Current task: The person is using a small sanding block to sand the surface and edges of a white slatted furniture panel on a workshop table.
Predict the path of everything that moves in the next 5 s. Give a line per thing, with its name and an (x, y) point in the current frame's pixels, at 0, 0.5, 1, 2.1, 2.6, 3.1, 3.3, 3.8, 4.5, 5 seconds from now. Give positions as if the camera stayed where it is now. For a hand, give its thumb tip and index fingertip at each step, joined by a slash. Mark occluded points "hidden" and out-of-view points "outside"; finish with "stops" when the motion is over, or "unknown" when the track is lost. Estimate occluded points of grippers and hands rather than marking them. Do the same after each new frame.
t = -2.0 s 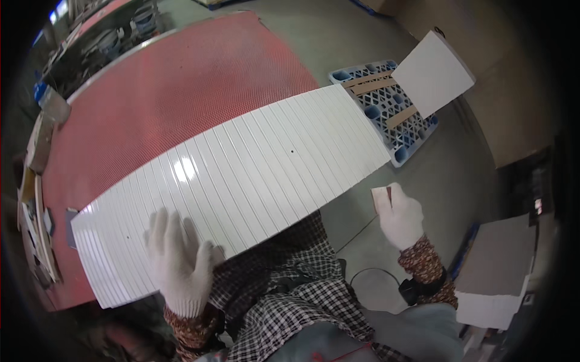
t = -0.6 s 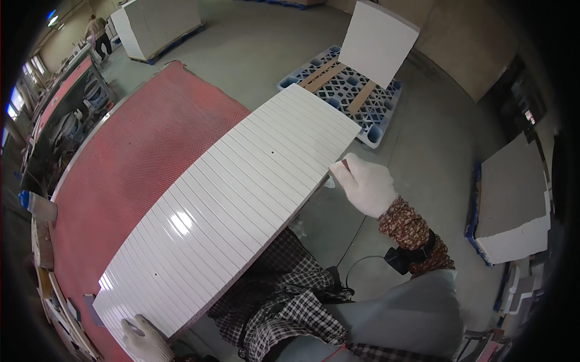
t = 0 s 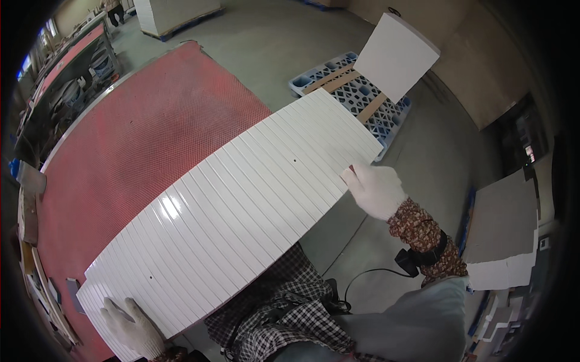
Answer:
small sanding block: (349, 175) (277, 96) (359, 181) (355, 190) (309, 140) (280, 113) (325, 159) (362, 184) (295, 119) (303, 123)
right hand: (348, 174)/(357, 174) (276, 96)/(285, 97) (355, 182)/(366, 182) (350, 189)/(363, 193) (307, 140)/(317, 138) (279, 112)/(291, 112) (323, 160)/(333, 157) (358, 184)/(368, 184) (294, 119)/(306, 120) (302, 122)/(313, 121)

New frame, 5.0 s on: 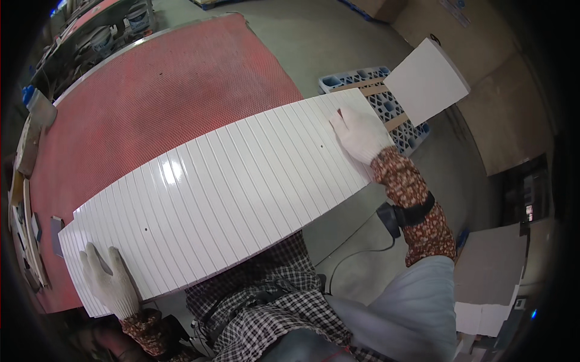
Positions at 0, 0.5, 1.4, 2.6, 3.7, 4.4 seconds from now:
small sanding block: (336, 117) (370, 193) (300, 86) (361, 184) (362, 209) (334, 146)
right hand: (337, 115)/(345, 118) (367, 192)/(376, 195) (299, 84)/(309, 87) (358, 183)/(364, 184) (360, 207)/(369, 207) (331, 147)/(340, 149)

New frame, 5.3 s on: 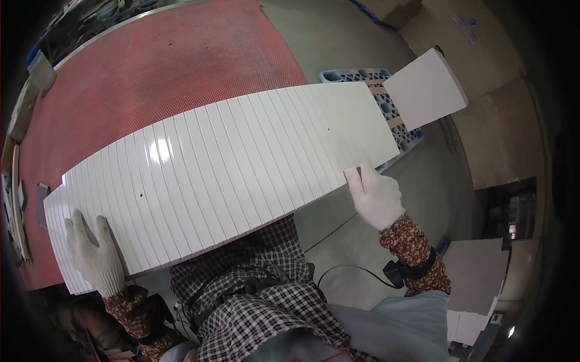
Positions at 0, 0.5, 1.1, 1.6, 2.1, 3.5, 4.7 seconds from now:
small sanding block: (353, 175) (309, 74) (353, 212) (350, 187) (303, 78) (341, 157) (347, 194)
right hand: (350, 171)/(358, 171) (308, 72)/(317, 78) (352, 211)/(359, 213) (346, 185)/(353, 192) (302, 78)/(310, 82) (337, 158)/(344, 161) (344, 192)/(351, 196)

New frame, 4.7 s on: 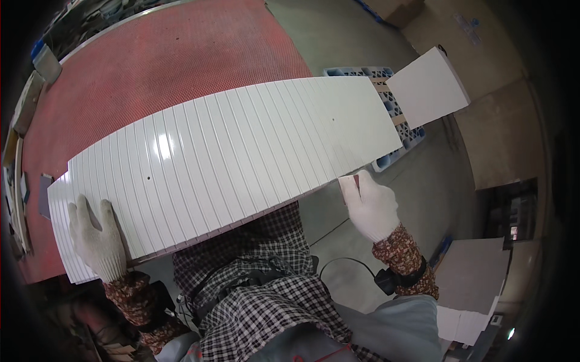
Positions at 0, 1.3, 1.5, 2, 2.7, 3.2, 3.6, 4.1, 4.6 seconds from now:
small sanding block: (350, 183) (326, 121) (348, 178) (303, 77) (344, 171) (341, 182) (306, 96) (302, 87) (338, 168)
right hand: (347, 181)/(354, 185) (323, 119)/(330, 122) (343, 173)/(349, 173) (302, 76)/(310, 81) (339, 170)/(347, 169) (336, 179)/(344, 184) (304, 96)/(312, 100) (299, 86)/(309, 92) (334, 168)/(341, 170)

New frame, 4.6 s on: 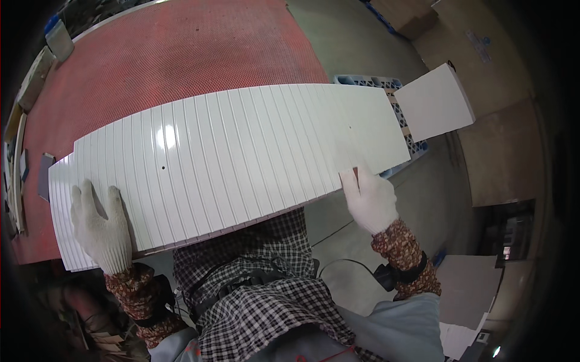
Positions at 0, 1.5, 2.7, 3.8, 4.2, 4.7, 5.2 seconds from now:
small sanding block: (350, 175) (343, 177) (342, 166) (347, 198) (335, 179) (298, 65) (337, 186)
right hand: (346, 174)/(352, 177) (338, 176)/(344, 178) (336, 167)/(343, 171) (341, 197)/(348, 203) (330, 179)/(338, 179) (296, 64)/(306, 69) (332, 182)/(340, 184)

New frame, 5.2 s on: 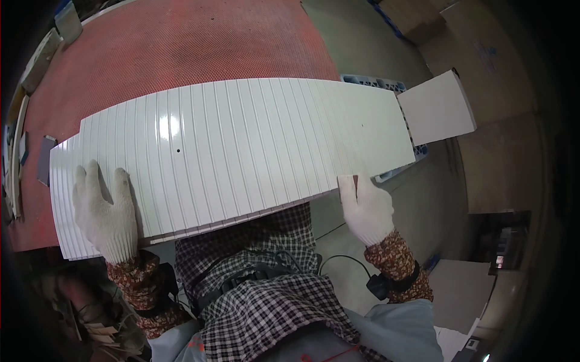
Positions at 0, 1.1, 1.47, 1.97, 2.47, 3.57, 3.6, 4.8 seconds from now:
small sanding block: (348, 182) (348, 182) (342, 191) (312, 82) (329, 140) (328, 147) (334, 160) (298, 61)
right hand: (344, 178)/(350, 181) (345, 181)/(350, 184) (338, 189)/(343, 191) (312, 82)/(320, 87) (326, 140)/(333, 142) (326, 143)/(333, 145) (331, 161)/(337, 162) (296, 61)/(305, 66)

